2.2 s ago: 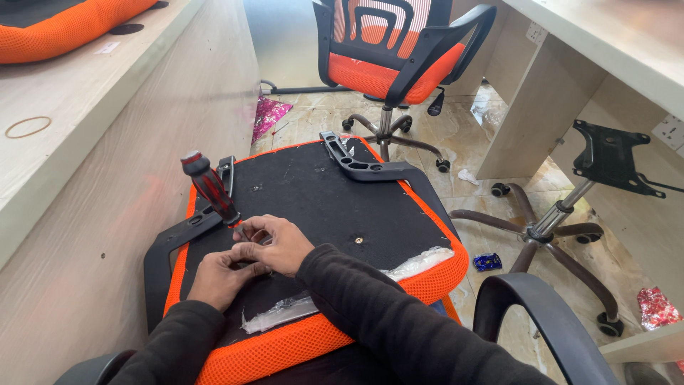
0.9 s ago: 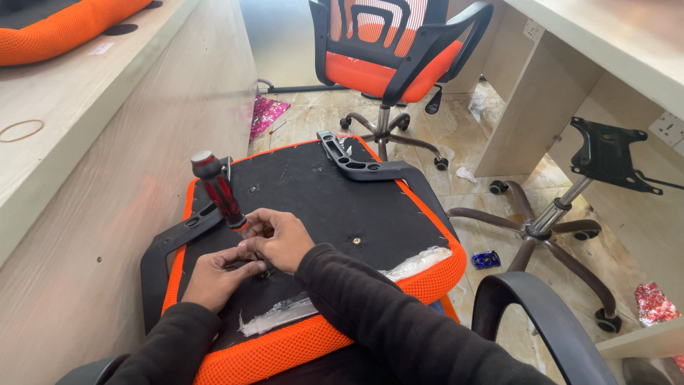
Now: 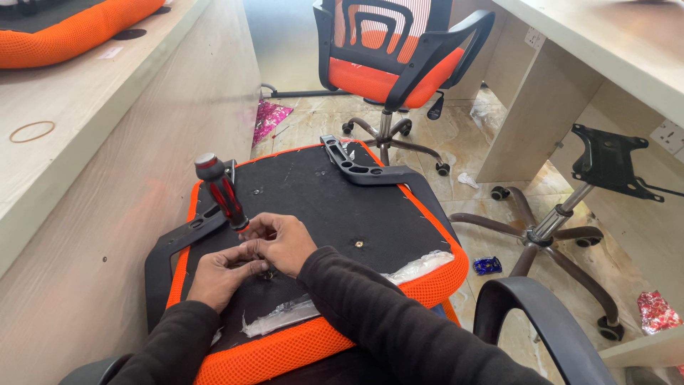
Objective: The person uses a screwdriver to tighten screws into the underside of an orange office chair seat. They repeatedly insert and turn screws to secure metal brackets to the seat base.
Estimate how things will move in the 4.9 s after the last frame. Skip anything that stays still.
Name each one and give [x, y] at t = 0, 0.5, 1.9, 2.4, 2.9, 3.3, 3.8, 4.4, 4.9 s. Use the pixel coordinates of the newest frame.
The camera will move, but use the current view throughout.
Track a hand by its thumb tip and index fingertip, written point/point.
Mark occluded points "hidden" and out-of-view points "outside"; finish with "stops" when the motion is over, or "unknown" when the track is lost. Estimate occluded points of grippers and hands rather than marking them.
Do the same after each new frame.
red and black screwdriver: [235, 216] [237, 209] [237, 203] [233, 208] [241, 201] [239, 202] [211, 244] stops
left hand: [260, 266]/[261, 254] [261, 265]/[263, 253] [265, 269]/[264, 259] [271, 281]/[272, 264] [272, 279]/[260, 259] [274, 280]/[264, 257] [232, 236]/[242, 248] [229, 235]/[239, 251] [228, 234]/[236, 250]
right hand: [247, 246]/[246, 236] [248, 238]/[248, 228] [246, 239]/[244, 228] [245, 238]/[241, 228] [249, 235]/[241, 233] [258, 229]/[248, 226] [255, 249]/[248, 233] [261, 287]/[246, 271] [252, 282]/[250, 257]

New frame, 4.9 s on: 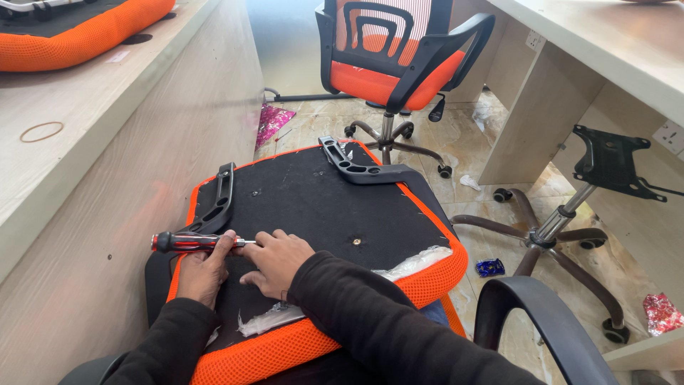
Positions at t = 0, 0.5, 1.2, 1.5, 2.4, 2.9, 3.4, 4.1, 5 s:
black screw: hidden [252, 268] [251, 272] [248, 274] [240, 280] [246, 277] [243, 272] [230, 280] [222, 275]
left hand: [229, 233]/[236, 249] [226, 232]/[237, 248] [201, 228]/[224, 235] [207, 232]/[236, 236] [213, 236]/[232, 244] [213, 234]/[227, 245] [210, 233]/[225, 244] [210, 234]/[227, 247] [197, 239]/[213, 245]
right hand: [253, 281]/[251, 256] [251, 260]/[248, 254] [237, 259]/[248, 254] [223, 267]/[233, 259] [234, 274]/[238, 250] [244, 269]/[241, 241] [243, 265]/[242, 246] [236, 274]/[237, 256] [272, 262]/[246, 234]

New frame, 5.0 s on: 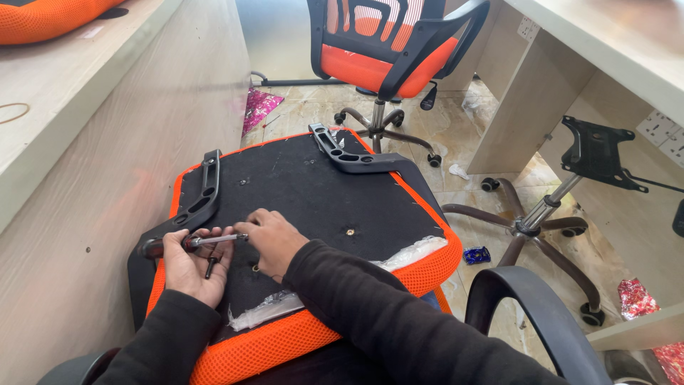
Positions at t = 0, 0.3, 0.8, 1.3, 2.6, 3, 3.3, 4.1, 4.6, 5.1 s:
red and black screwdriver: [189, 244] [193, 238] [186, 237] [176, 235] [172, 234] [178, 230] [183, 226] [229, 193] [222, 197] [224, 188]
silver-headed screw: hidden [261, 254] [259, 255] [252, 256] [255, 254] [254, 256] [253, 258] [250, 262] [252, 262] [253, 266]
left hand: [183, 231]/[200, 236] [187, 220]/[203, 234] [184, 220]/[196, 234] [175, 218]/[191, 231] [173, 213]/[192, 230] [181, 208]/[200, 230] [190, 207]/[207, 229] [201, 224]/[210, 219] [216, 226]/[226, 227] [252, 253]/[248, 251]
right hand: [263, 254]/[236, 225] [257, 242]/[252, 237] [250, 265]/[245, 257] [238, 281]/[250, 255] [232, 271]/[237, 248] [235, 265]/[247, 253] [230, 269]/[249, 251] [240, 222]/[232, 222] [233, 227]/[227, 225] [231, 223]/[226, 219]

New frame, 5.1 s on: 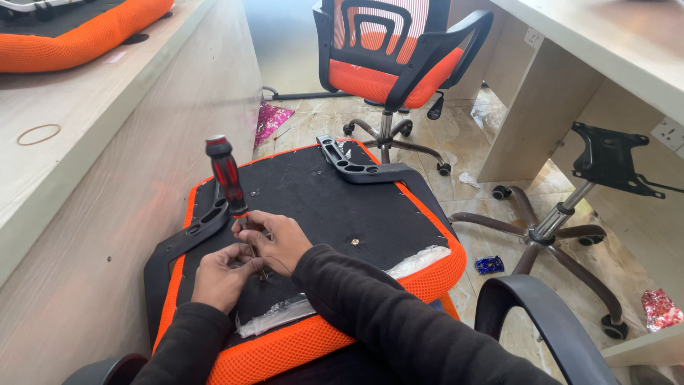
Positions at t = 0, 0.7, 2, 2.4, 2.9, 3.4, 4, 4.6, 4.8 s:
red and black screwdriver: [235, 199] [219, 209] [220, 208] [226, 206] [225, 208] [236, 199] [229, 208] [229, 204] [225, 209]

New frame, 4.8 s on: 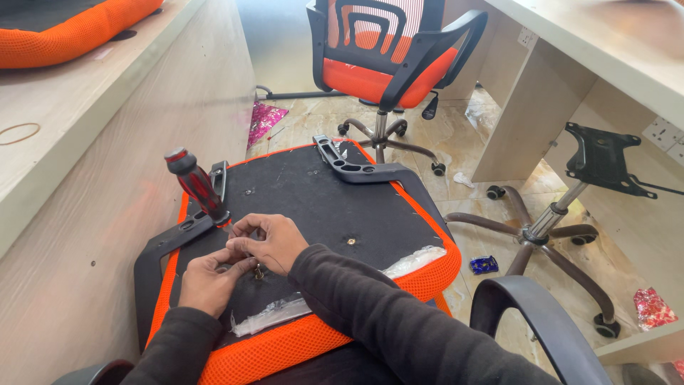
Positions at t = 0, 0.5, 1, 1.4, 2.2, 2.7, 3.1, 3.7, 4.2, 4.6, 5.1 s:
red and black screwdriver: [216, 211] [219, 208] [222, 204] [217, 209] [222, 208] [218, 214] [224, 207] [228, 206] [229, 208] [218, 214] [220, 211]

